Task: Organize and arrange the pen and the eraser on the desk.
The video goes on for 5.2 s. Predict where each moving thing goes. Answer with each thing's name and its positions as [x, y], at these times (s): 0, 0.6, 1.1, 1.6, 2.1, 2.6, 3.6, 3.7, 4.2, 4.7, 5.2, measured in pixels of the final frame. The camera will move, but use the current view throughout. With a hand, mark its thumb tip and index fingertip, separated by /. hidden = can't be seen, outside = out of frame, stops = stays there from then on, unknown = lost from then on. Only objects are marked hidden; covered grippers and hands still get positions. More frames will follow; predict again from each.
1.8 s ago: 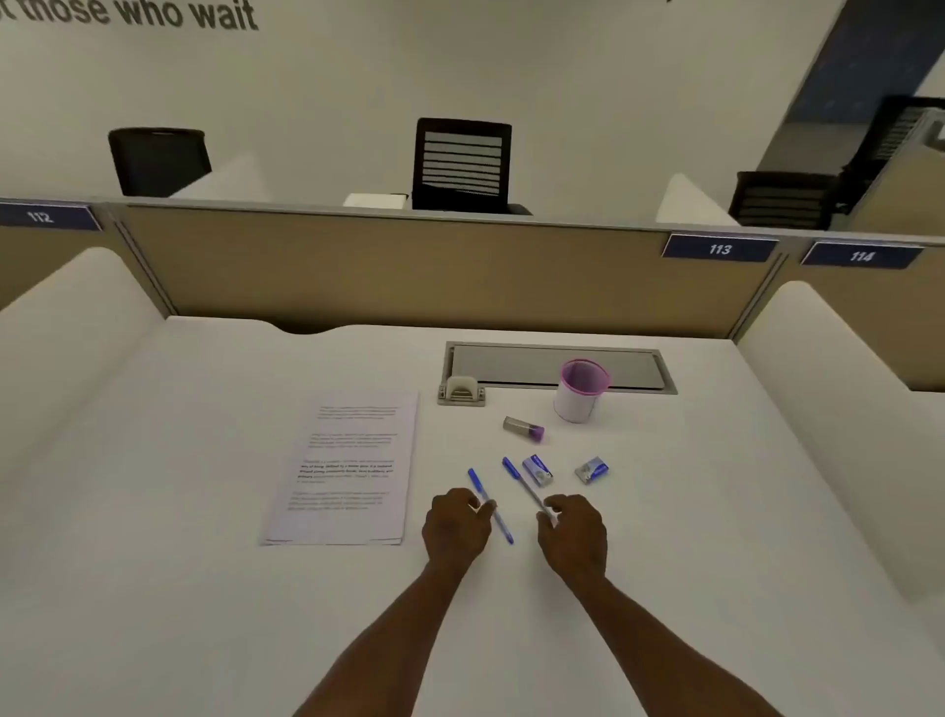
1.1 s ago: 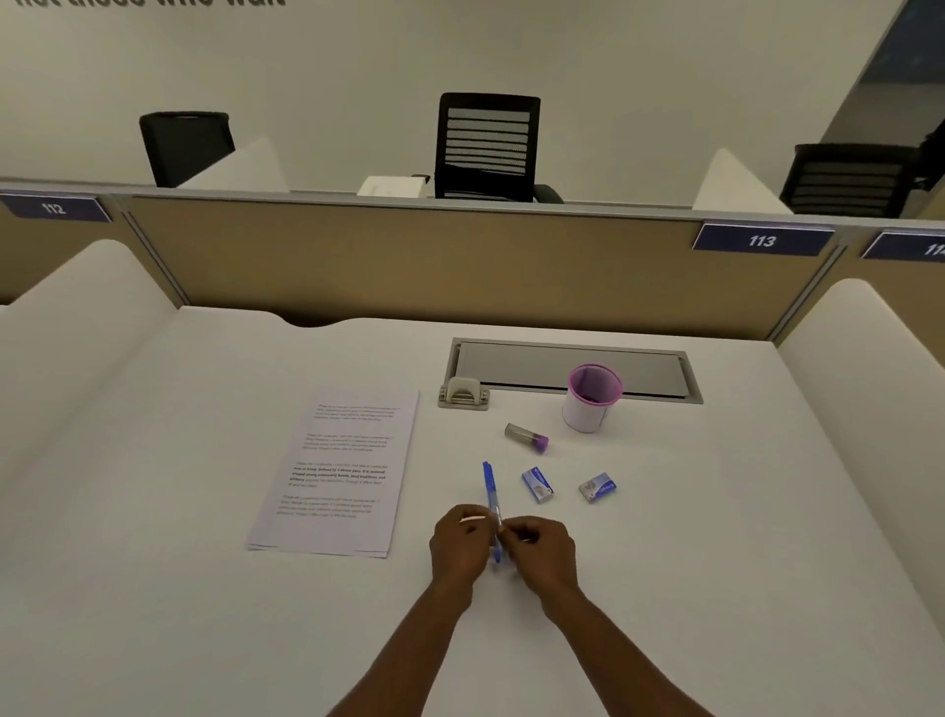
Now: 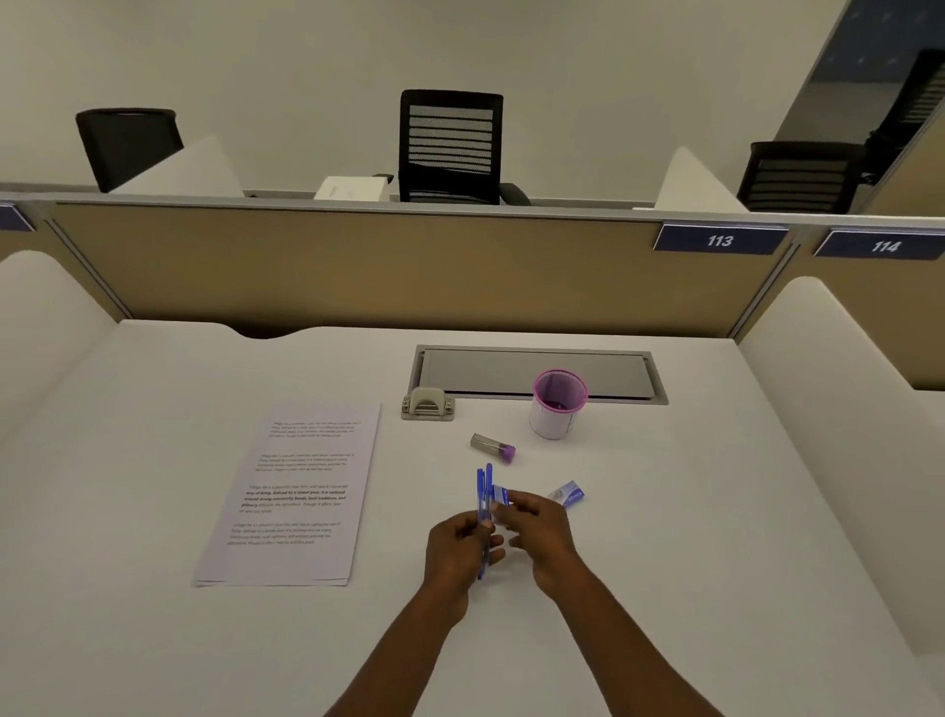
blue ballpoint pen: [481, 522] [605, 449] [624, 445] [620, 442] [620, 442] [620, 442] [620, 442] [620, 442] [621, 440] [617, 445] [617, 447]
blue ballpoint pen: [489, 513] [613, 447] [630, 440] [639, 441] [642, 437] [642, 437] [642, 437] [642, 437] [642, 437] [642, 437] [629, 441]
eraser in blue and white sleeve: [567, 494] [619, 456] [632, 430] [643, 431] [642, 437] stops
eraser in blue and white sleeve: [501, 495] [542, 491] [574, 488] [565, 491] [572, 482] [628, 460] [654, 442] stops
glue stick with purple cap: [493, 448] [493, 448] [493, 448] [493, 448] [493, 448] [493, 448] [565, 478] [605, 482] [705, 437] [675, 431] [668, 429]
left hand: [488, 524]/[491, 515] [599, 471]/[597, 466] [588, 485]/[562, 457] [571, 490]/[557, 471] [583, 481]/[567, 469] [619, 493]/[597, 460] [564, 483]/[559, 481] [601, 490]/[601, 486] [624, 468]/[606, 431] stops
right hand: [493, 506]/[497, 495] [599, 461]/[605, 449] [616, 439]/[632, 431] [626, 429]/[652, 428] [651, 420]/[665, 430] [635, 459]/[629, 454] [627, 476]/[624, 466] [607, 488]/[605, 470] [698, 442]/[707, 425] [671, 440]/[680, 425] [662, 437]/[670, 430]

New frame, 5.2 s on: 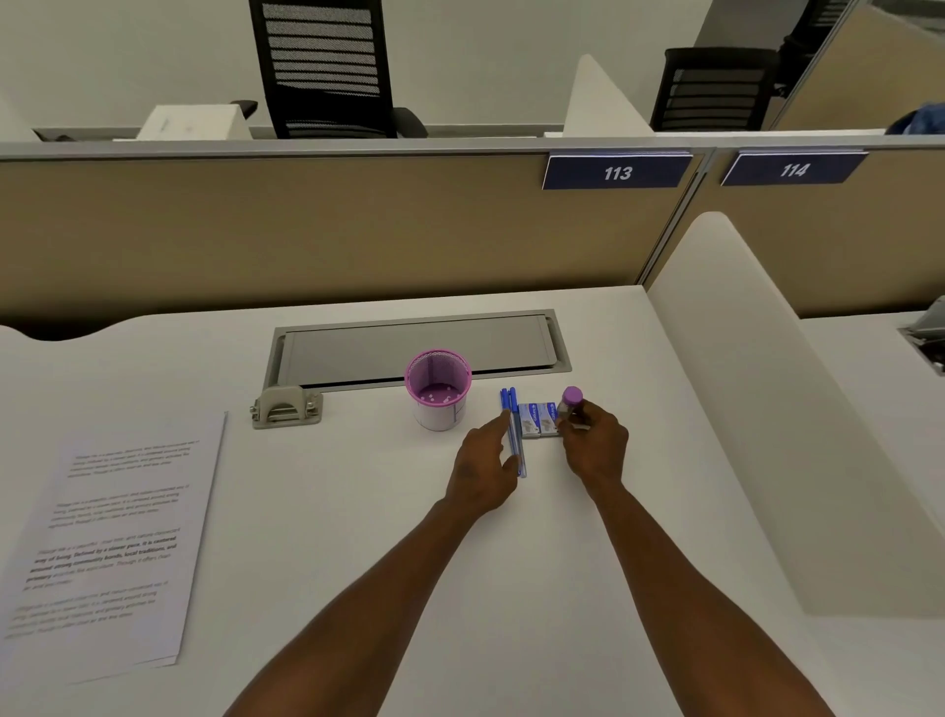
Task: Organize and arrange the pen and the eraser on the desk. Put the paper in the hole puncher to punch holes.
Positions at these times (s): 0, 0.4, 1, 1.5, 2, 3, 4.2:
stack of printed paper sheets: [106, 544] [106, 544] [106, 544] [106, 544] [106, 544] [107, 545] [82, 542]
left hand: [519, 459]/[500, 410] [519, 459]/[500, 410] [500, 479]/[481, 432] [376, 531]/[344, 481] [246, 592]/[197, 542] outside outside
right hand: [561, 416]/[570, 404] [559, 419]/[568, 405] [542, 465]/[580, 438] [399, 534]/[438, 463] [273, 581]/[318, 484] [80, 662]/[135, 560] [37, 470]/[97, 385]

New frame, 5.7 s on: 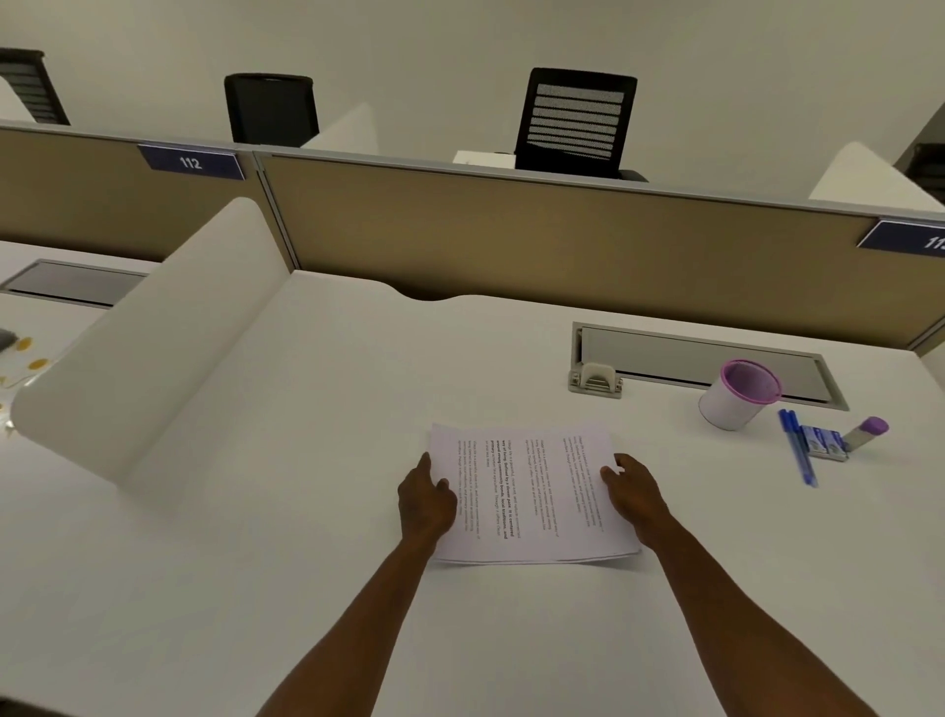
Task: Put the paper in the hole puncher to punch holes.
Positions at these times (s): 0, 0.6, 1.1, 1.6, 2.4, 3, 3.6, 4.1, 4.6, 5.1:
stack of printed paper sheets: [529, 492] [533, 489] [555, 476] [590, 444] [595, 439] [596, 433] stops
left hand: [442, 482]/[422, 456] [441, 477]/[427, 452] [462, 450]/[456, 432] [506, 409]/[499, 393] [510, 403]/[502, 385] [509, 401]/[509, 387] [531, 406]/[509, 381] [561, 448]/[533, 401] stops
right hand: [606, 466]/[609, 456] [612, 468]/[616, 457] [631, 461]/[622, 461] [671, 440]/[661, 452] [682, 433]/[684, 427] [681, 430]/[681, 417] [669, 425]/[681, 415] [654, 421]/[687, 414] [599, 391]/[608, 361] [590, 396]/[596, 366]

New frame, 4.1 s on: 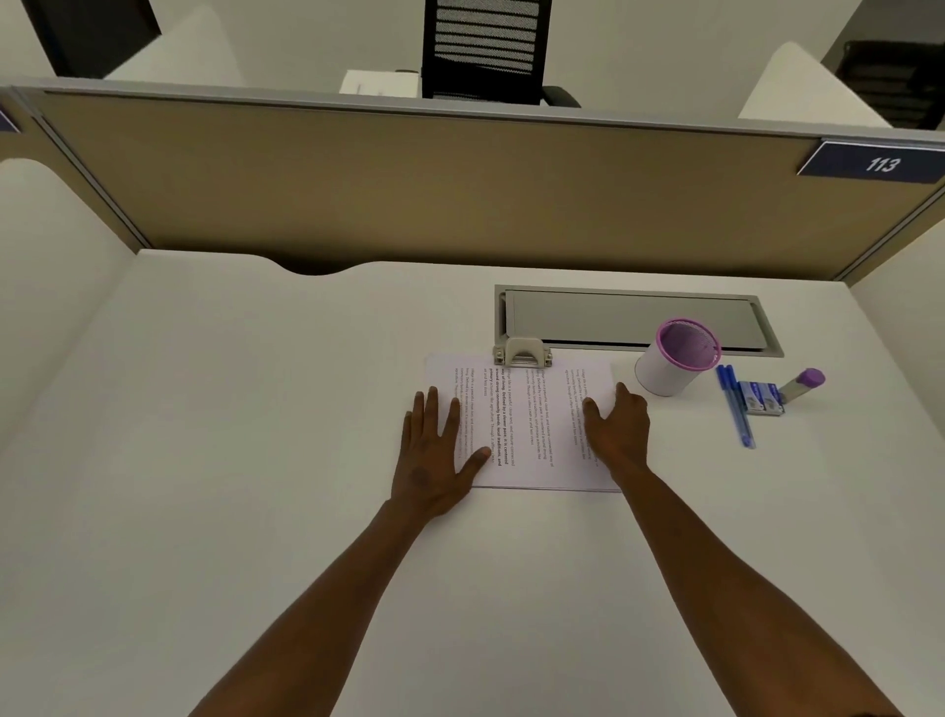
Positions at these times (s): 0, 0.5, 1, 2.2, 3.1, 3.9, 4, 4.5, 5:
left hand: [485, 449]/[451, 395] [485, 450]/[451, 396] [485, 448]/[451, 397] [486, 449]/[451, 397] [485, 449]/[451, 397] [488, 449]/[453, 395] [490, 447]/[453, 395] [506, 427]/[464, 375] [528, 397]/[522, 344]
right hand: [587, 400]/[622, 386] [524, 375]/[532, 337] [516, 380]/[521, 342] [517, 365]/[519, 356] [587, 417]/[622, 419] [606, 402]/[614, 415] [606, 400]/[616, 416] [607, 403]/[607, 407] [607, 403]/[609, 405]

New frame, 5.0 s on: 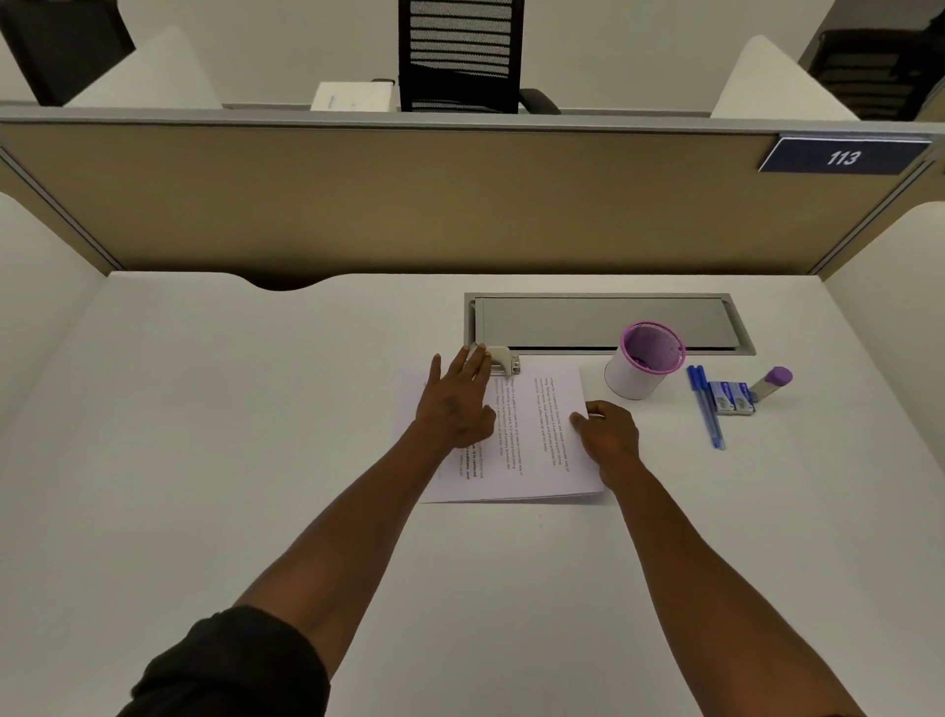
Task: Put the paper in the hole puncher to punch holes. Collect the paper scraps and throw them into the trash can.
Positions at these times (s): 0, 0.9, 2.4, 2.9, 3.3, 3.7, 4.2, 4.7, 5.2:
stack of printed paper sheets: [499, 429] [495, 482] [474, 458] [476, 456] [466, 465] [456, 478] [460, 493] [459, 486] [439, 453]
left hand: [495, 406]/[487, 353] [461, 415]/[464, 402] [390, 475]/[398, 463] [391, 473]/[402, 456] [383, 488]/[395, 471] [376, 496]/[389, 485] [375, 508]/[387, 495] [373, 499]/[388, 488] [344, 469]/[358, 454]
right hand: [574, 409]/[577, 411] [569, 427]/[568, 424] [558, 466]/[549, 460] [563, 463]/[552, 462] [553, 474]/[540, 470] [540, 503]/[526, 499] [552, 519]/[536, 518] [557, 502]/[542, 508] [538, 464]/[525, 464]

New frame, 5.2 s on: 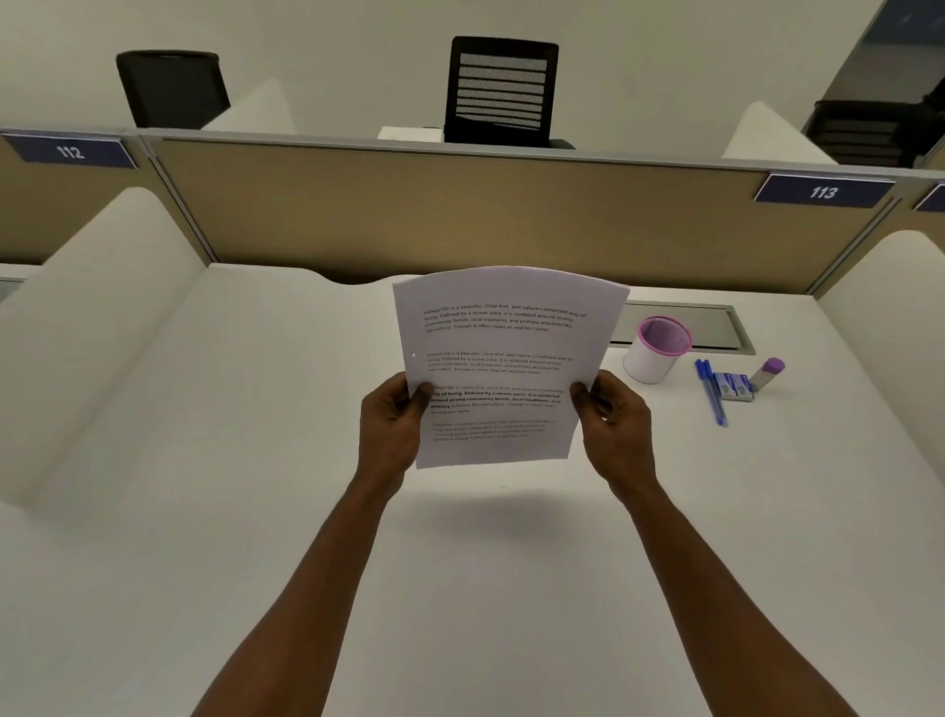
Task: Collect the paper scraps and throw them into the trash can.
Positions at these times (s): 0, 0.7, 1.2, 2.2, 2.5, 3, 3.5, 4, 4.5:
stack of printed paper sheets: [502, 370] [459, 391] [467, 387] [399, 339] [395, 322] [405, 332] stops
left hand: [429, 382]/[440, 370] [396, 412]/[408, 396] [401, 412]/[418, 399] [337, 342]/[339, 334] [341, 320]/[339, 317] [359, 332]/[352, 331] [363, 332]/[352, 328] [363, 334]/[352, 329] [360, 335]/[344, 329]
right hand: [576, 380]/[567, 375] [518, 417]/[511, 403] [532, 417]/[525, 408] [454, 344]/[455, 338] [446, 324]/[447, 326] [460, 340]/[451, 348] [467, 346]/[464, 343] [468, 347]/[461, 344] [461, 338]/[464, 342]

